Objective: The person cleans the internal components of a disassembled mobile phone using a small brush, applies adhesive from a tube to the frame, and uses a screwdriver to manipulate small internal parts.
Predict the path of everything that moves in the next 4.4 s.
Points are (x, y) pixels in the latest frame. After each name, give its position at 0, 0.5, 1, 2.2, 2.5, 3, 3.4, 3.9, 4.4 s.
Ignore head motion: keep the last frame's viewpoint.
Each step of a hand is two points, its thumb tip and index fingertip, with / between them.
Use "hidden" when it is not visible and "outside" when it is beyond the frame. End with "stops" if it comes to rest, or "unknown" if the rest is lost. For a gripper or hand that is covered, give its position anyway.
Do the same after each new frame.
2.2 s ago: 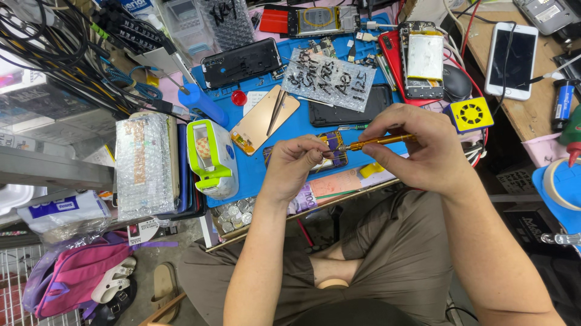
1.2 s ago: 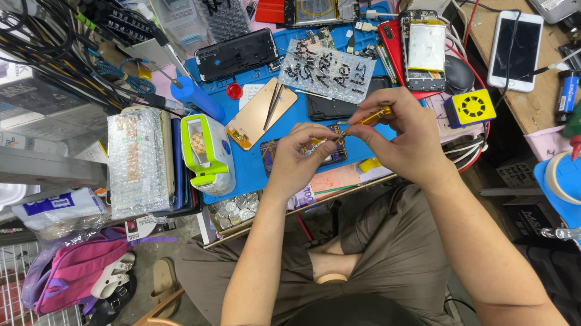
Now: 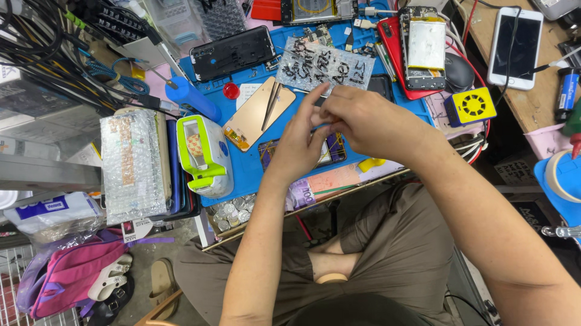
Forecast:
gold precision screwdriver: hidden hidden hidden (395, 93) (400, 101) (398, 124) (397, 125) (386, 134) (355, 120)
left hand: (335, 130)/(326, 83) (325, 167)/(319, 131) (325, 168)/(325, 139) (322, 166)/(323, 136) (320, 150)/(322, 129) (347, 151)/(348, 138) (346, 153)/(343, 147) (343, 154)/(340, 147) (328, 151)/(329, 133)
right hand: (333, 128)/(326, 114) (328, 119)/(328, 109) (325, 125)/(321, 109) (386, 97)/(390, 85) (388, 106)/(392, 94) (391, 131)/(394, 114) (389, 134)/(390, 116) (378, 146)/(376, 127) (343, 135)/(346, 116)

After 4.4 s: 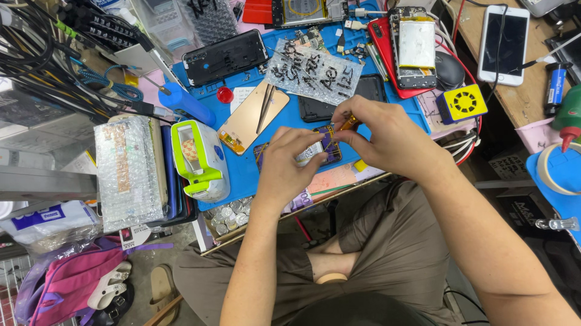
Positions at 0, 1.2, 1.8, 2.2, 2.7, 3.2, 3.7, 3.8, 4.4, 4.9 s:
gold precision screwdriver: (349, 124) (328, 135) hidden hidden hidden (393, 92) (371, 107) (373, 107) (369, 126) (362, 131)
left hand: (323, 155)/(323, 137) (330, 149)/(316, 101) (313, 154)/(316, 141) (313, 154)/(315, 142) (312, 155)/(314, 142) (313, 156)/(313, 145) (312, 155)/(314, 143) (311, 151)/(312, 138) (325, 142)/(321, 138) (334, 151)/(332, 144)
right hand: (337, 139)/(339, 120) (321, 150)/(336, 133) (329, 138)/(325, 125) (324, 137)/(329, 127) (334, 143)/(325, 130) (386, 96)/(390, 83) (363, 112)/(366, 100) (365, 113)/(368, 100) (365, 133)/(368, 117) (360, 141)/(358, 125)

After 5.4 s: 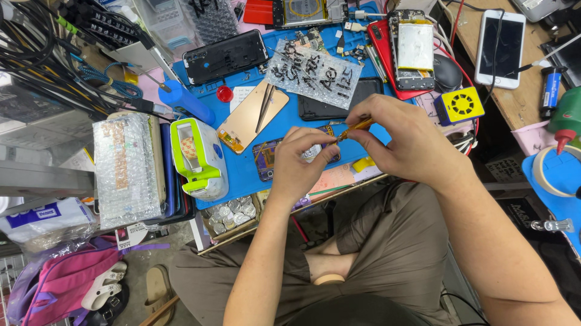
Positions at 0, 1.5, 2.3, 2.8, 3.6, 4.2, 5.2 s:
gold precision screwdriver: (357, 128) (363, 131) hidden hidden (365, 98) (364, 118) (356, 138)
left hand: (338, 152)/(334, 138) (320, 155)/(342, 136) (308, 153)/(311, 142) (310, 157)/(312, 148) (311, 156)/(312, 148) (318, 142)/(316, 121) (325, 151)/(323, 146)
right hand: (353, 139)/(356, 120) (356, 140)/(359, 128) (333, 147)/(337, 132) (349, 138)/(336, 124) (371, 100)/(366, 93) (369, 119)/(363, 111) (370, 139)/(360, 134)

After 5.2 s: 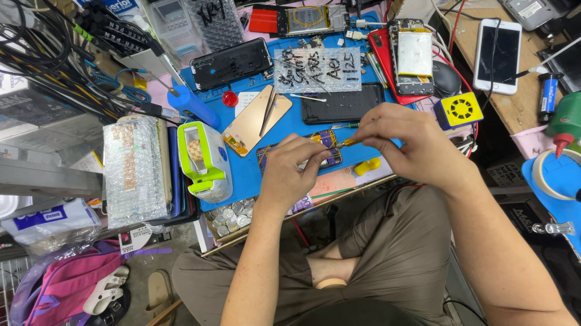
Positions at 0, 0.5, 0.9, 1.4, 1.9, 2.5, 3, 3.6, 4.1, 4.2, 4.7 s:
gold precision screwdriver: (356, 140) (357, 143) (350, 149) (347, 154) hidden hidden (371, 103) (367, 130) (362, 134) (353, 143) hidden
left hand: (326, 153)/(325, 149) (327, 157)/(327, 153) (339, 163)/(336, 156) (320, 172)/(341, 158) (331, 160)/(336, 121) (315, 156)/(317, 148) (314, 156)/(317, 149) (335, 149)/(333, 135) (332, 148)/(331, 142) (332, 151)/(330, 145) (312, 176)/(334, 159)
right hand: (370, 141)/(360, 136) (372, 146)/(362, 139) (360, 156)/(349, 141) (354, 159)/(345, 146) (349, 158)/(337, 141) (359, 151)/(345, 140) (380, 103)/(376, 97) (377, 127)/(374, 118) (375, 134)/(370, 126) (376, 145)/(360, 138) (363, 161)/(340, 148)

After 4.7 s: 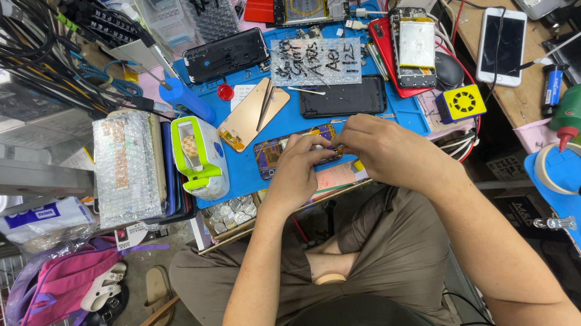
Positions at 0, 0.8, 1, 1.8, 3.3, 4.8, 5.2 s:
gold precision screwdriver: hidden hidden hidden hidden (364, 112) (316, 143) (295, 152)
left hand: (310, 171)/(332, 154) (315, 154)/(322, 131) (311, 153)/(315, 144) (311, 152)/(315, 144) (329, 118)/(329, 112) (282, 151)/(283, 149) (280, 157)/(278, 151)
right hand: (362, 156)/(339, 143) (327, 153)/(332, 143) (332, 158)/(325, 146) (329, 151)/(333, 145) (368, 110)/(366, 103) (324, 145)/(319, 136) (312, 162)/(303, 156)

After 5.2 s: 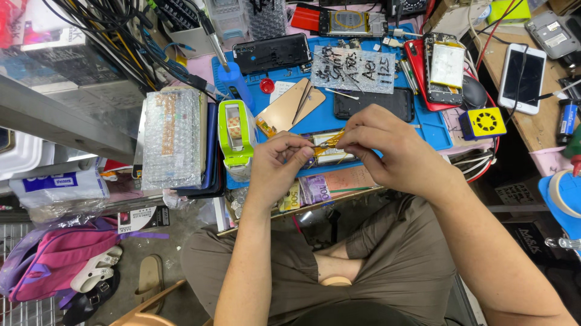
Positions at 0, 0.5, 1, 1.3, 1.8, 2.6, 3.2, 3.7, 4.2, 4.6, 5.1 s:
gold precision screwdriver: (336, 140) (322, 135) hidden hidden hidden hidden (418, 143) (429, 170) (380, 172) (349, 170) (334, 174)
left hand: (312, 150)/(311, 145) (294, 156)/(316, 138) (298, 151)/(313, 141) (314, 140)/(300, 115) (314, 136)/(294, 98) (281, 142)/(274, 96) (332, 114)/(336, 108) (352, 102)/(351, 100) (328, 174)/(320, 157) (307, 174)/(300, 160) (309, 176)/(303, 162)
right hand: (350, 152)/(344, 144) (330, 138)/(325, 131) (313, 140)/(321, 133) (312, 142)/(301, 119) (309, 135)/(313, 117) (301, 140)/(294, 123) (407, 137)/(412, 134) (427, 165)/(428, 159) (382, 173)/(382, 164) (352, 171)/(350, 162) (353, 181)/(340, 173)

